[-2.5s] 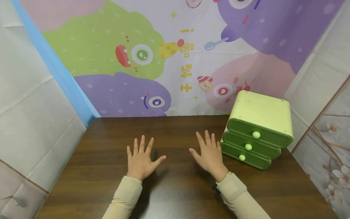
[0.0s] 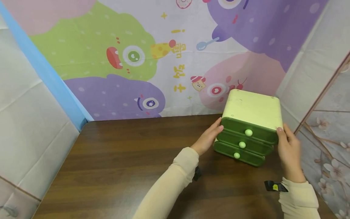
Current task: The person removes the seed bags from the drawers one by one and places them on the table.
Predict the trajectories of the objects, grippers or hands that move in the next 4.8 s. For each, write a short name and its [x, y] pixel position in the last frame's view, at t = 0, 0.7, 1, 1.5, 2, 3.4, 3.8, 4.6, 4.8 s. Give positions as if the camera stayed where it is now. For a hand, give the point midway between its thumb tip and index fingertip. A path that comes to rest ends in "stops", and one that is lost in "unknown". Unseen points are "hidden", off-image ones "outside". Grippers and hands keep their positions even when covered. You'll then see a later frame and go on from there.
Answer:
green three-drawer cabinet: [249, 123] [238, 123] [229, 122] [213, 121] [199, 121] [186, 123] stops
green drawer with round knob: [249, 131] [238, 131] [229, 130] [214, 129] [201, 129] [187, 131] stops
left hand: [218, 121] [206, 122] [197, 123] [183, 124] [170, 127] [154, 130] [153, 127] [161, 116] [161, 116]
right hand: [277, 124] [263, 121] [254, 120] [236, 117] [222, 116] [208, 116] [211, 116] [187, 135] [186, 136]

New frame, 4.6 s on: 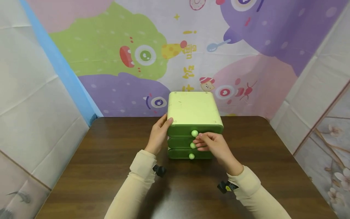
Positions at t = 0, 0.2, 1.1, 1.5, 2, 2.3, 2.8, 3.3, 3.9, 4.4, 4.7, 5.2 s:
green drawer with round knob: [195, 130] [195, 130] [195, 131] [195, 132] [196, 137] [196, 141] [198, 147] [199, 152] [198, 153] stops
right hand: [194, 135] [193, 135] [189, 133] [190, 135] [191, 141] [192, 146] [193, 155] [195, 164] [193, 167] [193, 169] [193, 172] [205, 159]

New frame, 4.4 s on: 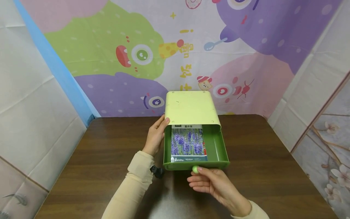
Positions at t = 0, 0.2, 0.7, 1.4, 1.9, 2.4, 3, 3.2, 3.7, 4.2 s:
right hand: [191, 168] [191, 171] [203, 158] [205, 124] [192, 135] [188, 135] [187, 141] stops

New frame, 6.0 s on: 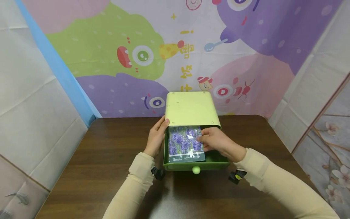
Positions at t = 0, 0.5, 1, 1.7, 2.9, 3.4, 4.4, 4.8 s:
lavender seed bag: [186, 143] [191, 142] [195, 151] [211, 126] [232, 119] [229, 130] [227, 137] [227, 137]
right hand: [199, 137] [205, 137] [204, 146] [218, 125] [238, 120] [233, 131] [232, 140] [232, 140]

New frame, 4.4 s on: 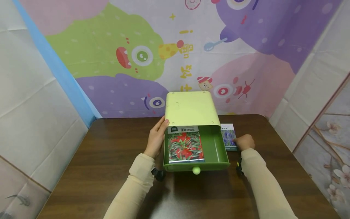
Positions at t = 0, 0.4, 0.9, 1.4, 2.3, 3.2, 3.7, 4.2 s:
right hand: [232, 140] [233, 140] [232, 131] [225, 113] [188, 141] [187, 145] [188, 143] [190, 135]

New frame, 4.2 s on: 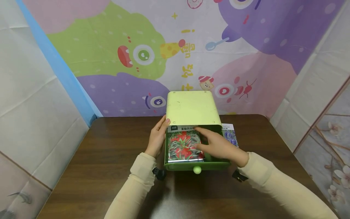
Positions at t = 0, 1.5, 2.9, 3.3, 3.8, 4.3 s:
red balsam flower seed bag: [184, 144] [187, 144] [200, 147] [218, 118] [240, 108] [249, 117]
right hand: [192, 135] [198, 141] [207, 142] [225, 120] [246, 110] [253, 119]

